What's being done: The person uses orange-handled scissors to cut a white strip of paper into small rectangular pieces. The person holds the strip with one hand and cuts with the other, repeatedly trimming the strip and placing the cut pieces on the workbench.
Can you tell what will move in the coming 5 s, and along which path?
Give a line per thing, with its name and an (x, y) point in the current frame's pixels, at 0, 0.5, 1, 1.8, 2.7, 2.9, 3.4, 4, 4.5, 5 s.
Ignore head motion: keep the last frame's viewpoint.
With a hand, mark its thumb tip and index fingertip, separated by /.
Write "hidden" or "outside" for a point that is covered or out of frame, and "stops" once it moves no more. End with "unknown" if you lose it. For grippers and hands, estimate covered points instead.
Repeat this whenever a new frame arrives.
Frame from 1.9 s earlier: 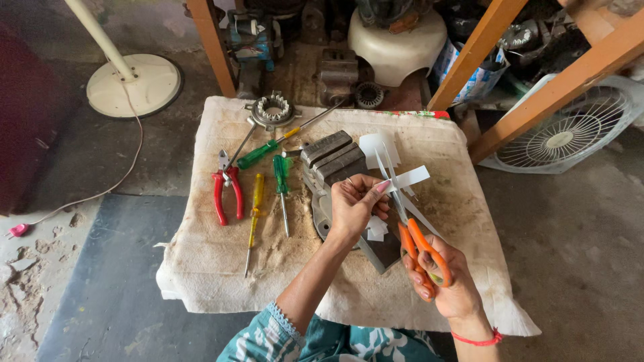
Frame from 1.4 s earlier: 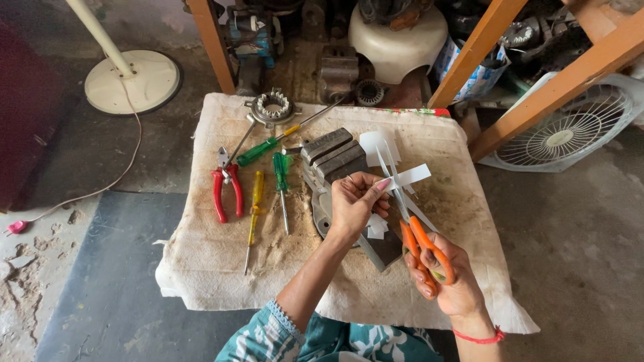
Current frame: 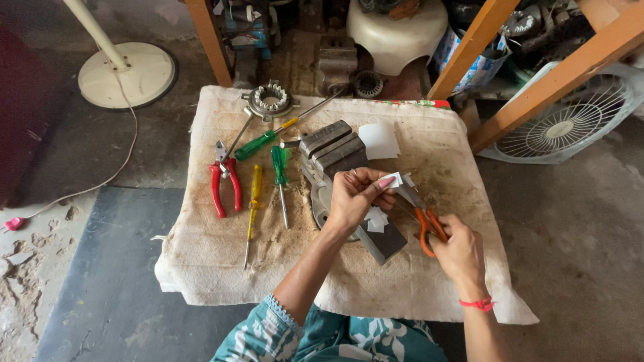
orange-handled scissors: (422, 213) (433, 231) stops
white paper strip: (391, 181) (394, 186) (387, 180) (386, 177) (413, 182) stops
right hand: (430, 236)/(433, 224) (406, 179)/(406, 178) (383, 211)/(379, 207) (384, 193)/(384, 185) (432, 178)/(439, 179) (424, 177)/(431, 178) (416, 176)/(423, 178) (407, 182)/(412, 178) stops

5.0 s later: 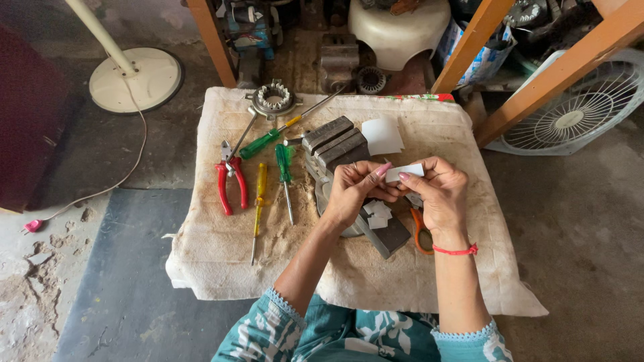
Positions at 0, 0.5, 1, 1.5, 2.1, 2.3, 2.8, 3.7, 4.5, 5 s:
orange-handled scissors: (417, 221) (417, 221) (417, 221) (417, 221) (417, 221) (417, 221) (426, 202) (439, 216) (429, 208) (431, 206)
right hand: (404, 174)/(411, 169) (403, 177)/(411, 170) (405, 175)/(413, 169) (402, 168)/(411, 166) (401, 169)/(412, 168) (404, 190)/(416, 175) (425, 238)/(435, 221) (439, 263)/(439, 224) (420, 253)/(425, 218) (426, 248)/(422, 218)

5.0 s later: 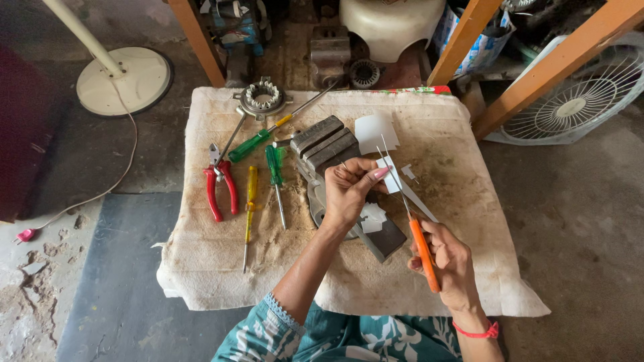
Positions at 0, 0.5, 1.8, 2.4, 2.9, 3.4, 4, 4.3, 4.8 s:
orange-handled scissors: (413, 219) (410, 217) (410, 218) (408, 215) (407, 211) (404, 206) (411, 219) (410, 225) (410, 225)
white paper strip: (388, 175) (388, 175) (389, 177) (390, 179) (391, 181) (390, 181) (391, 175) (392, 175) (409, 172)
right hand: (418, 254)/(415, 222) (439, 248)/(414, 225) (428, 251)/(419, 228) (419, 249)/(417, 224) (410, 249)/(415, 219) (406, 243)/(411, 213) (424, 239)/(422, 220) (413, 196)/(413, 179) (410, 177)/(409, 176)

